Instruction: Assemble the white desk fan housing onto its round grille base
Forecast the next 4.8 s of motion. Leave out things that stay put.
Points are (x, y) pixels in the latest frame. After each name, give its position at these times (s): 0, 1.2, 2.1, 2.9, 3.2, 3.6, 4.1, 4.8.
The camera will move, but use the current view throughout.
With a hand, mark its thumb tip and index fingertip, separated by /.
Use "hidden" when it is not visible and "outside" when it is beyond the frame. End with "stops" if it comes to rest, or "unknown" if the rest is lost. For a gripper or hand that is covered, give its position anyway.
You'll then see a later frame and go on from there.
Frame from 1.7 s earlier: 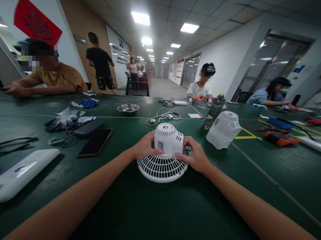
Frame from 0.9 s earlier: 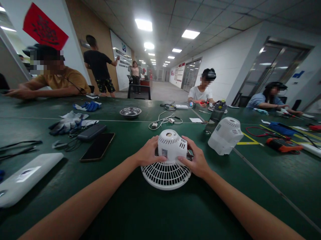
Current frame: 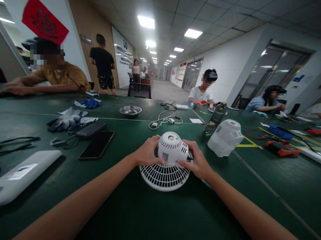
round white fan grille with motor: (165, 172) (168, 162) (167, 156) (171, 149) (172, 150) (164, 143) stops
small white vented motor cover: (173, 148) (172, 145) (177, 142) (182, 147) (193, 139) (200, 143) stops
left hand: (166, 162)/(170, 142) (168, 165)/(170, 135) (153, 138)/(154, 139) (160, 142)/(159, 142) (161, 143)/(159, 143) (155, 140)/(152, 140) stops
right hand: (179, 161)/(183, 141) (181, 162)/(175, 146) (182, 161)/(189, 137) (190, 149)/(184, 151) (198, 145)/(202, 135) (206, 144)/(210, 135) (219, 141)/(236, 135) (217, 141)/(231, 139)

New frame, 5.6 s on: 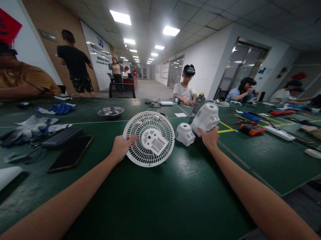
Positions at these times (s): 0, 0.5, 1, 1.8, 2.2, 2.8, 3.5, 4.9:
small white vented motor cover: (185, 134) hidden hidden hidden hidden (174, 130) (170, 130) (170, 131)
large white plastic fan housing: (205, 119) (189, 122) (207, 118) (208, 121) (210, 118) (203, 126) stops
right hand: (198, 128)/(210, 126) (186, 130)/(196, 127) (200, 126)/(212, 123) (207, 124)/(222, 117) (207, 123)/(225, 114) (173, 137)/(181, 130) (174, 139)/(177, 145) (177, 135)/(173, 133)

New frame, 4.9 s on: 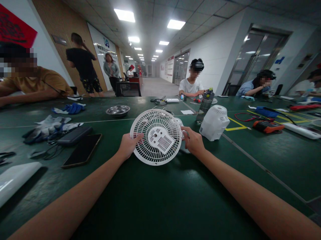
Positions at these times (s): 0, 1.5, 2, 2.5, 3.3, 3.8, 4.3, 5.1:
right hand: (185, 134)/(180, 131) (162, 196)/(165, 197) (162, 203)/(165, 202) (162, 203)/(165, 202) (165, 198)/(165, 202) (163, 202)/(167, 205) (164, 206)/(165, 206) (160, 202)/(161, 200)

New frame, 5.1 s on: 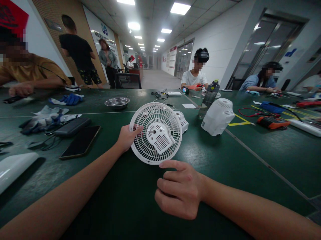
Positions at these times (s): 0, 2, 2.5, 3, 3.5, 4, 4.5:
left hand: (144, 127)/(142, 128) (187, 165)/(195, 166) (186, 160)/(190, 162) (185, 160)/(192, 163) (183, 158)/(191, 162) (179, 153)/(183, 159) (179, 155)/(179, 161)
right hand: (159, 198)/(160, 195) (167, 181)/(175, 185) unknown

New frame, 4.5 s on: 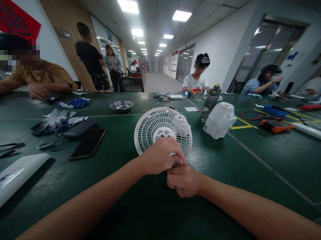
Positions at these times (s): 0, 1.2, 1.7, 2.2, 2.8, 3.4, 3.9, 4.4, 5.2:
round white fan grille with motor: (163, 135) (163, 135) (163, 135) (163, 135) (163, 135) (159, 136) (159, 136) (159, 143) (158, 148)
left hand: (183, 158)/(183, 163) (186, 161)/(189, 165) (188, 167)/(201, 170) (187, 163)/(195, 162) (157, 126)/(160, 121) (148, 130)/(143, 126) (146, 128)/(142, 128) (142, 124)/(148, 130) (148, 131)/(150, 132)

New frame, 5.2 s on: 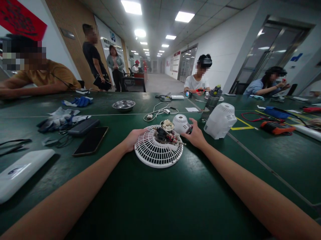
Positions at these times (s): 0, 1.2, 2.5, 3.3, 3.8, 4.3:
small white vented motor cover: (182, 125) (167, 129) (168, 133) (167, 133) (167, 137) (166, 137)
left hand: (149, 130)/(151, 131) (149, 129)/(151, 127) (161, 144)/(163, 132) (167, 151)/(163, 117) (166, 148)/(163, 122) (165, 151)/(164, 122)
right hand: (182, 133)/(189, 119) (174, 142)/(178, 123) (173, 145)/(174, 124) (174, 150)/(174, 124) stops

